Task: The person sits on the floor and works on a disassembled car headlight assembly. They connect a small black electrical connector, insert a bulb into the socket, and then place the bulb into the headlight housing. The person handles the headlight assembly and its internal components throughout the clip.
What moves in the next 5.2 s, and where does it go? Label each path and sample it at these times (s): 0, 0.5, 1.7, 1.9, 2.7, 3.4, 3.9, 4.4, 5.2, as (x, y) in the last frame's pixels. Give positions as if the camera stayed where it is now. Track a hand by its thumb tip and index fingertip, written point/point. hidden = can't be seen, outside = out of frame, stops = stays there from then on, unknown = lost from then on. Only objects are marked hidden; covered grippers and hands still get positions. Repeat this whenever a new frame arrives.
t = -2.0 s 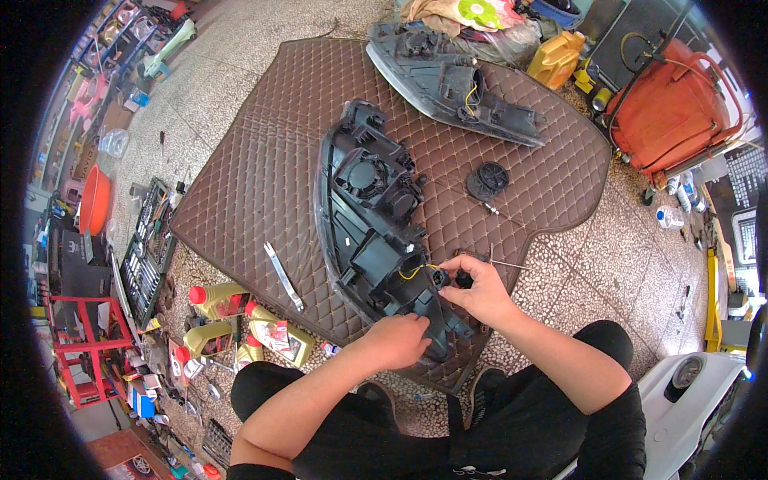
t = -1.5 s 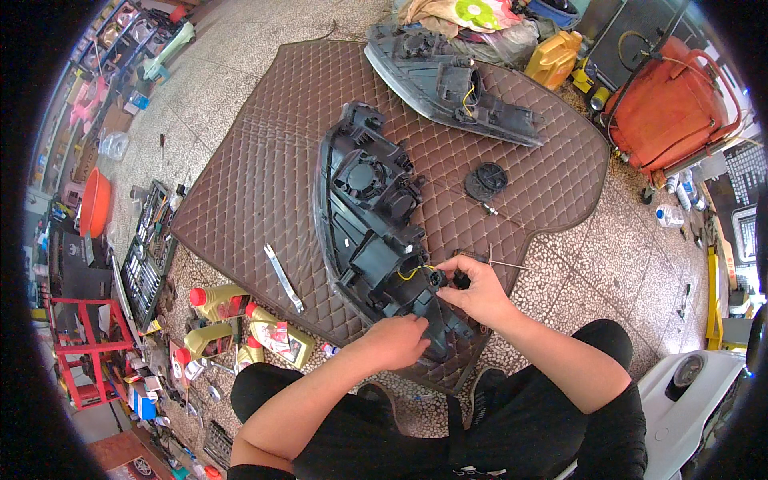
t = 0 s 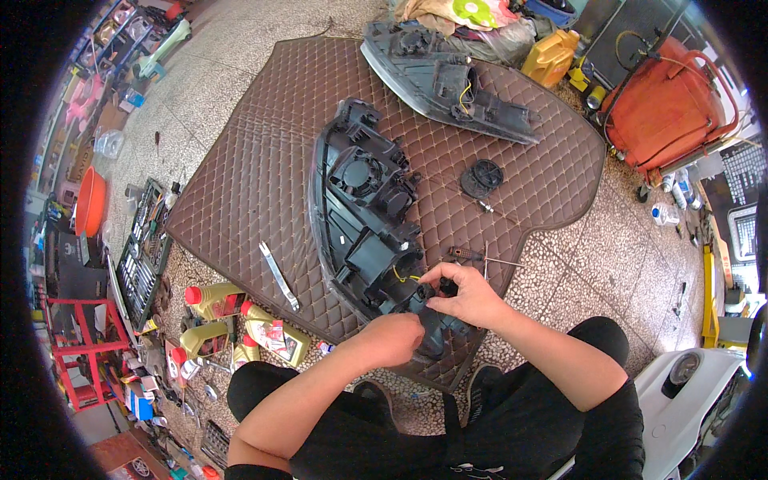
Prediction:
black bulb socket connector with yellow wire: (430, 289) (441, 266) (447, 258) (447, 258) (446, 259) (447, 250) (446, 249) (444, 253) (441, 254)
left hand: (413, 343)/(413, 339) (414, 351)/(413, 353) (435, 346)/(438, 335) stops
right hand: (429, 305)/(423, 282) (439, 282)/(438, 260) (445, 272)/(447, 254) (444, 273)/(447, 255) (443, 274)/(446, 256) (448, 259)/(440, 251) (451, 253)/(443, 261) (450, 255)/(438, 258) (446, 263)/(433, 255)

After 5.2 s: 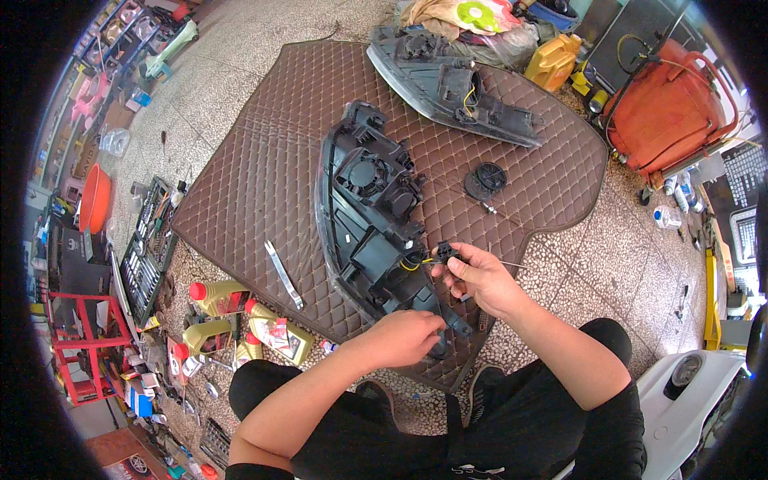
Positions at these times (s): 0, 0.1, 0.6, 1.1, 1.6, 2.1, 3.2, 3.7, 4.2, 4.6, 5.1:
black bulb socket connector with yellow wire: (445, 252) (446, 251) (447, 249) (449, 248) (445, 250) (445, 250) (445, 250) (451, 242) (456, 241) (428, 286) (454, 276)
right hand: (450, 260)/(437, 252) (451, 259)/(438, 251) (452, 256)/(440, 248) (452, 257)/(441, 248) (450, 260)/(439, 248) (450, 260)/(439, 248) (449, 261)/(438, 248) (455, 254)/(446, 241) (461, 254)/(451, 242) (434, 298)/(423, 278) (460, 282)/(445, 268)

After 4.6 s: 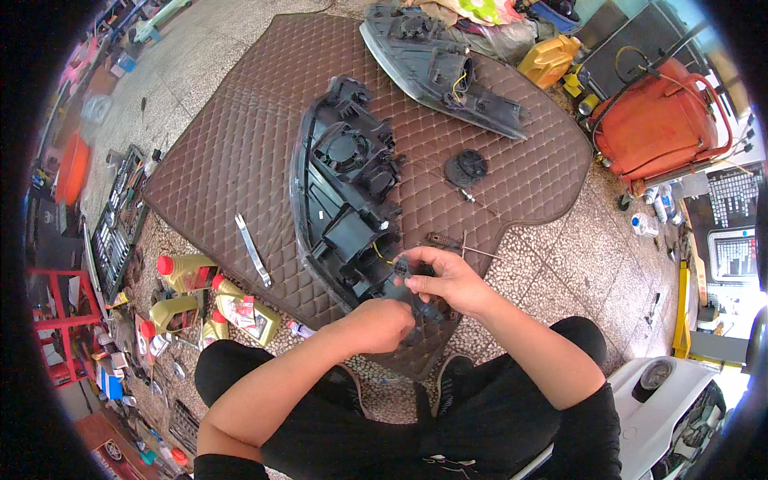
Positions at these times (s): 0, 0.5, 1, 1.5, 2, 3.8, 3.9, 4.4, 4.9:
black bulb socket connector with yellow wire: (402, 269) (430, 261) (419, 263) (397, 260) (392, 287) (392, 282) (392, 282) (390, 285) (390, 289)
halogen headlight bulb: (467, 196) (467, 196) (435, 224) (385, 268) (312, 330) (316, 292) (316, 292) (309, 296) (313, 300)
left hand: (399, 334)/(399, 333) (469, 214)/(473, 199) (466, 218)/(459, 217) (451, 298)/(450, 291) (361, 331)/(354, 301) (354, 294)/(347, 284) (355, 296)/(348, 286) (356, 304)/(349, 294) (356, 306)/(348, 295)
right hand: (408, 282)/(397, 260) (436, 267)/(420, 252) (428, 267)/(409, 257) (408, 261)/(389, 250) (396, 290)/(382, 275) (395, 286)/(385, 275) (394, 288)/(385, 276) (391, 296)/(385, 281) (393, 297)/(384, 281)

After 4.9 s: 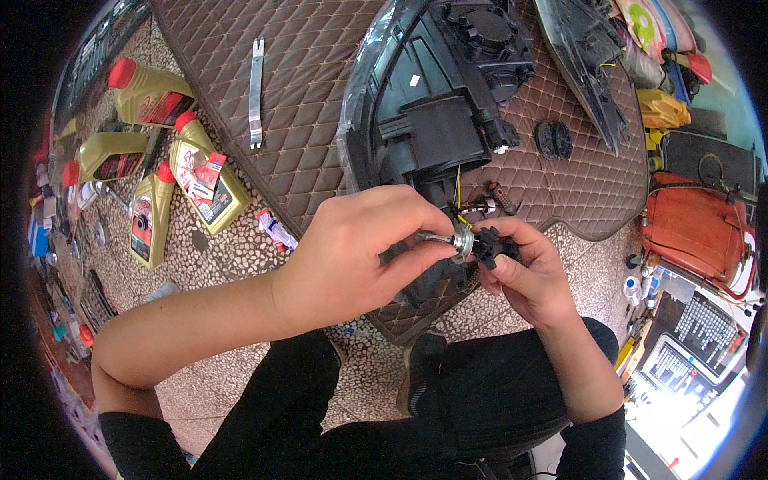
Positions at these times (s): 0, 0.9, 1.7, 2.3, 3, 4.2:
left hand: (437, 254)/(440, 231) (443, 261)/(444, 243) (449, 261)/(447, 248) (444, 262)/(444, 256) (437, 244)/(445, 226) (440, 233)/(438, 220)
right hand: (494, 263)/(477, 228) (479, 269)/(476, 232) (475, 275)/(476, 240) (469, 277)/(473, 244) (479, 257)/(471, 231) (485, 244)/(473, 229)

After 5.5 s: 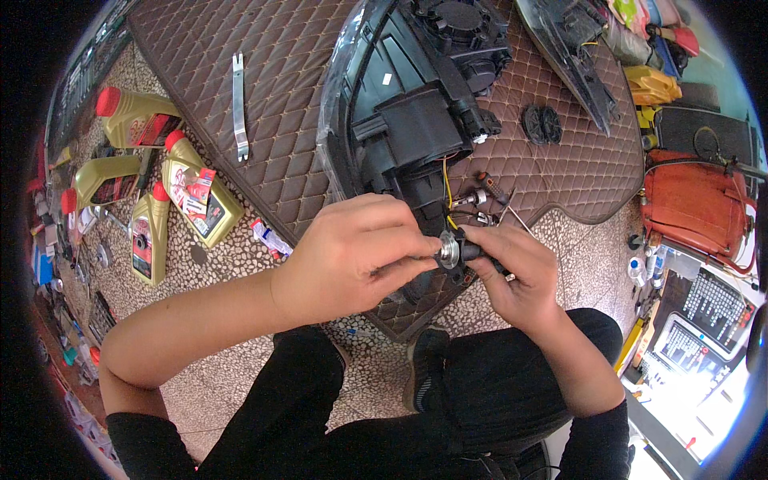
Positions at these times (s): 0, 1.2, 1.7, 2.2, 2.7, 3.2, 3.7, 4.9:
black bulb socket connector with yellow wire: (469, 250) (459, 260) (458, 261) (461, 260) (496, 230) (494, 246) (493, 249) (522, 236)
halogen headlight bulb: (446, 250) (436, 259) (435, 260) (437, 260) (405, 248) (405, 253) (342, 249) (322, 216)
left hand: (425, 269)/(432, 248) (425, 279)/(408, 262) (420, 279)/(406, 265) (425, 276)/(401, 268) (396, 264)/(387, 246) (391, 264)/(395, 245) (334, 258)/(326, 250) (318, 225)/(305, 211)
right hand: (469, 261)/(465, 228) (454, 279)/(455, 246) (454, 278)/(456, 246) (459, 276)/(459, 244) (501, 244)/(486, 216) (499, 258)/(476, 228) (499, 262)/(475, 232) (551, 224)/(512, 212)

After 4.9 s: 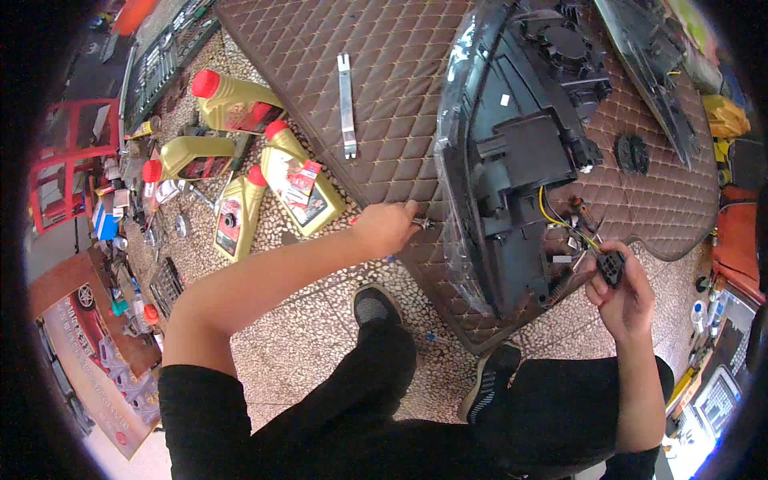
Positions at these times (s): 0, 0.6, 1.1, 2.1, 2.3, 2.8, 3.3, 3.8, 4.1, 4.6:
black bulb socket connector with yellow wire: (611, 266) (604, 239) (595, 222) (610, 193) (610, 198) (613, 188) (614, 182) hidden hidden hidden
black and metal bulb retainer ring: (229, 220) (229, 220) (229, 220) (236, 215) (235, 216) (205, 264) (158, 343) (157, 370) (161, 377) (181, 362)
left hand: (417, 230)/(406, 214) (344, 270)/(349, 267) (303, 280)/(308, 275) (250, 216)/(234, 207) (248, 215)/(237, 210) (223, 269)/(218, 239) (177, 359)/(179, 293) (169, 377)/(183, 316) (180, 388)/(183, 326) (216, 376)/(166, 338)
right hand: (638, 258)/(605, 242) (616, 230)/(608, 218) (597, 200)/(591, 200) (611, 172)/(602, 175) (618, 185)/(608, 187) (620, 186)/(621, 199) (620, 170)/(624, 183) (424, 265)/(414, 207) (229, 389)/(189, 368) (228, 372)/(210, 332)

